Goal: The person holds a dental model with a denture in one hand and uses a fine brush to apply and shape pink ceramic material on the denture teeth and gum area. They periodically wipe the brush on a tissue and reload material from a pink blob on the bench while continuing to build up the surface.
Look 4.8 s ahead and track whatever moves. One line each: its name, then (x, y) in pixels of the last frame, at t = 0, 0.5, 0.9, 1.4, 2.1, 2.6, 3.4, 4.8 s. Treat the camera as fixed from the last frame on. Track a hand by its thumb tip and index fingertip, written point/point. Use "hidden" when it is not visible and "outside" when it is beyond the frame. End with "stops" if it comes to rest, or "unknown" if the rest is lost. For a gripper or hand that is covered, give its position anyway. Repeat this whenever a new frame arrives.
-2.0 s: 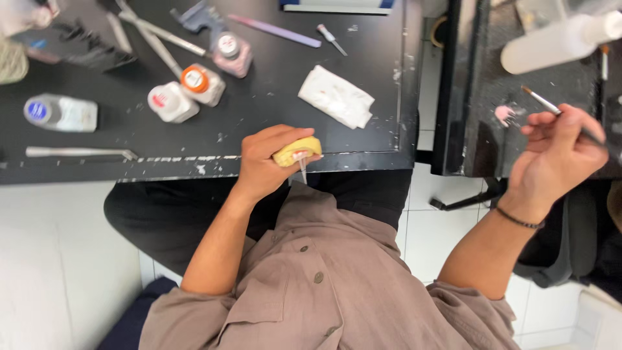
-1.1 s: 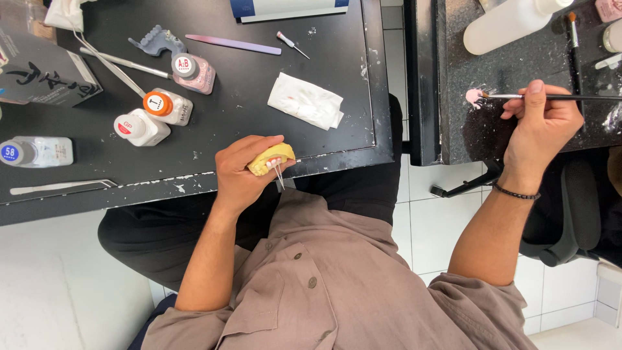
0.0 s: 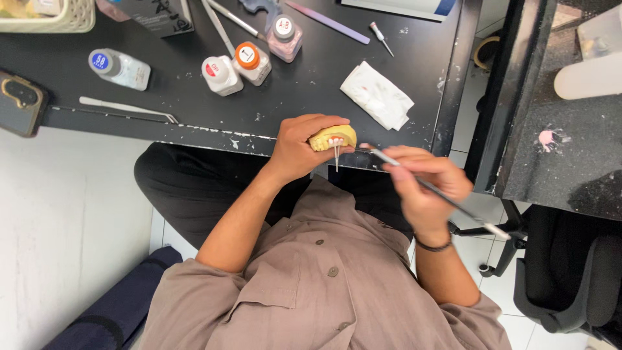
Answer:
yellow dental model with denture: (333, 138) (338, 141) (338, 146) (339, 150) (343, 154) (344, 156) (345, 159) (347, 161)
fine black brush with white end: (434, 192) (387, 201) (384, 209) (384, 215) (385, 218) (384, 225) (386, 228) (387, 232)
left hand: (349, 151)/(346, 121) (353, 152)/(351, 124) (355, 157)/(351, 128) (355, 161)/(352, 132) (358, 163)/(356, 135) (359, 165)/(358, 138) (360, 166)/(360, 141) (360, 165)/(362, 142)
right hand: (395, 166)/(408, 165) (353, 168)/(367, 171) (351, 174)/(365, 177) (352, 179)/(366, 183) (358, 183)/(368, 186) (354, 187)/(366, 194) (357, 189)/(369, 193) (357, 189)/(371, 197)

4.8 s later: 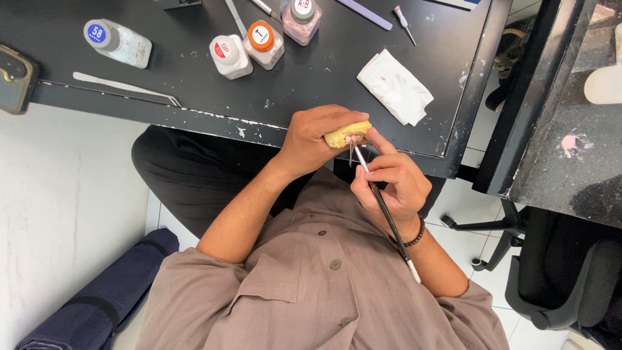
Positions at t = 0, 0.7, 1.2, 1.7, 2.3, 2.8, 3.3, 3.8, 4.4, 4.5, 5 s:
yellow dental model with denture: (348, 134) (349, 135) (349, 135) (351, 135) (351, 135) (349, 123) (360, 100) (384, 133) (357, 111) (354, 109) (354, 116)
fine black brush with white end: (386, 212) (386, 215) (385, 213) (386, 212) (387, 213) (418, 204) (412, 183) (419, 165) (432, 168) (412, 161) (400, 181)
left hand: (362, 140)/(366, 114) (363, 142)/(364, 113) (363, 143)/(365, 114) (364, 142)/(367, 115) (365, 143)/(367, 114) (369, 137)/(359, 102) (356, 126)/(348, 68) (381, 149)/(377, 104) (363, 129)/(344, 90) (361, 128)/(341, 89) (361, 133)/(342, 99)
right hand: (357, 165)/(372, 173) (355, 169)/(372, 177) (355, 168)/(371, 176) (357, 166)/(372, 175) (358, 166)/(372, 174) (397, 161)/(413, 167) (386, 149)/(404, 130) (388, 142)/(403, 116) (412, 132)/(412, 125) (390, 128)/(398, 128) (375, 142)/(391, 146)

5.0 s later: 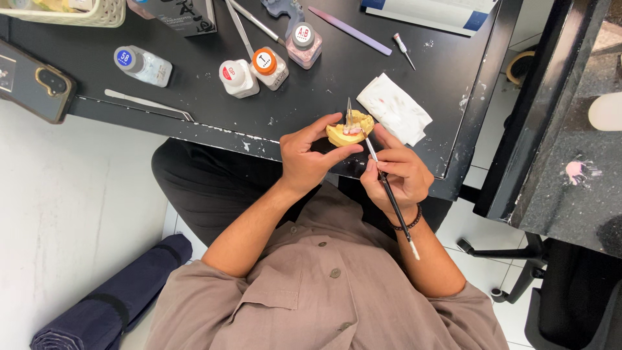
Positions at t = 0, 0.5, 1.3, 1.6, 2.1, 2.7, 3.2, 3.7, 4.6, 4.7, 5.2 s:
yellow dental model with denture: (350, 129) (350, 128) (347, 131) (349, 130) (347, 131) (339, 139) (336, 139) (337, 133) (351, 126) (351, 125) (345, 133)
fine black brush with white end: (391, 193) (392, 195) (392, 194) (395, 196) (397, 193) hidden hidden hidden (439, 165) (431, 163) (469, 174)
left hand: (356, 146)/(338, 113) (356, 146)/(337, 109) (356, 151)/(335, 108) (357, 150)/(336, 109) (355, 150)/(333, 108) (348, 156)/(328, 115) (344, 155)/(325, 116) (344, 149)/(325, 109) (356, 142)/(338, 100) (357, 144)/(339, 102) (352, 149)/(334, 109)
right hand: (368, 155)/(382, 159) (367, 155)/(382, 159) (366, 156)/(380, 159) (370, 156)/(383, 159) (376, 154)/(388, 156) outside outside (612, 207)/outside (435, 151)/(434, 149) (429, 157)/(430, 151) (453, 150)/(455, 149)

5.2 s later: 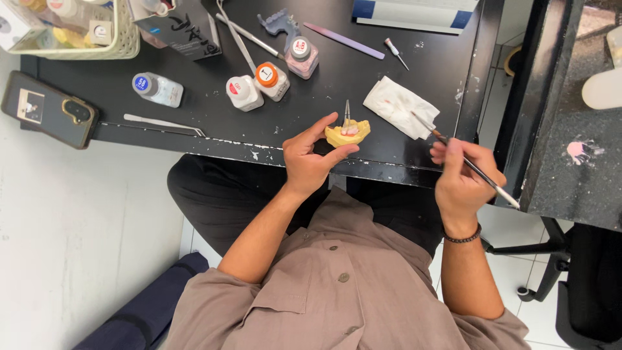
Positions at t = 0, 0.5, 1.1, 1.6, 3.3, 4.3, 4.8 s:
yellow dental model with denture: (348, 133) (349, 134) (340, 136) (345, 139) (341, 141) (344, 208) (336, 214)
fine black brush with white end: (465, 159) (609, 150) (494, 225) outside (445, 123) stops
large white tissue sheet: hidden hidden hidden hidden outside (374, 165) (368, 176)
left hand: (355, 148)/(336, 113) (356, 150)/(335, 115) (348, 148)/(329, 113) (350, 154)/(332, 118) (347, 156)/(329, 120) (340, 184)/(360, 158) (317, 157)/(369, 172)
right hand: (448, 139)/(449, 139) (588, 180)/(600, 188) (489, 199)/(496, 205) outside outside (377, 178)/(373, 163) (367, 207)/(369, 196)

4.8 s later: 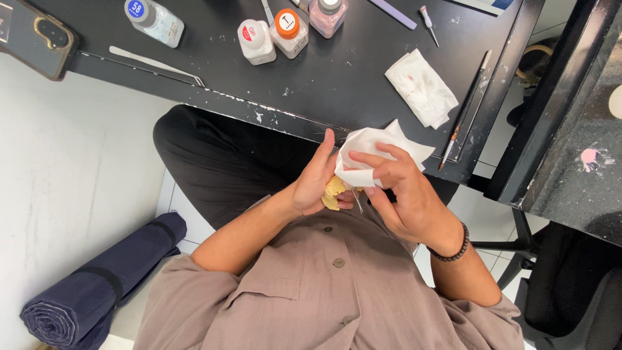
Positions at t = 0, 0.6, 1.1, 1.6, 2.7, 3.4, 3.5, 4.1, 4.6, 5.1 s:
yellow dental model with denture: (337, 190) (342, 189) (335, 188) (333, 189) (301, 158) (347, 110) (347, 109) (351, 134) stops
fine black brush with white end: (465, 110) (465, 110) (465, 110) (465, 110) (465, 110) (548, 162) (537, 174) (416, 201) stops
large white tissue sheet: (377, 156) (378, 157) (385, 141) (387, 138) (366, 64) stops
left hand: (326, 128)/(376, 152) (324, 128)/(379, 150) (321, 129)/(374, 142) (321, 129)/(373, 143) (267, 106)/(334, 110) (328, 60)/(380, 88) (326, 60)/(377, 93) (339, 95)/(379, 126) (341, 100)/(377, 131) (342, 101)/(377, 132)
right hand: (371, 186)/(379, 175) (384, 184)/(390, 167) (379, 193)/(372, 195) (374, 192)/(371, 192) (479, 89)/(491, 90) (542, 147)/(521, 157) (515, 154)/(492, 157) (375, 155)/(384, 157) (374, 160)/(384, 162) (375, 160)/(385, 162)

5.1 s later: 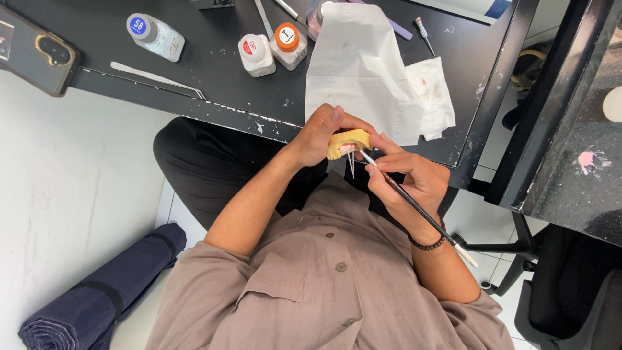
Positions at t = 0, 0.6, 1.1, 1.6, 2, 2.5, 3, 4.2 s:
fine black brush with white end: (415, 205) (413, 209) (415, 212) (395, 213) (392, 213) (397, 216) (401, 219) (425, 200)
left hand: (336, 107)/(372, 137) (333, 105)/(373, 136) (328, 100)/(373, 135) (326, 97)/(374, 132) (325, 98)/(374, 132) (326, 99)/(373, 134) stops

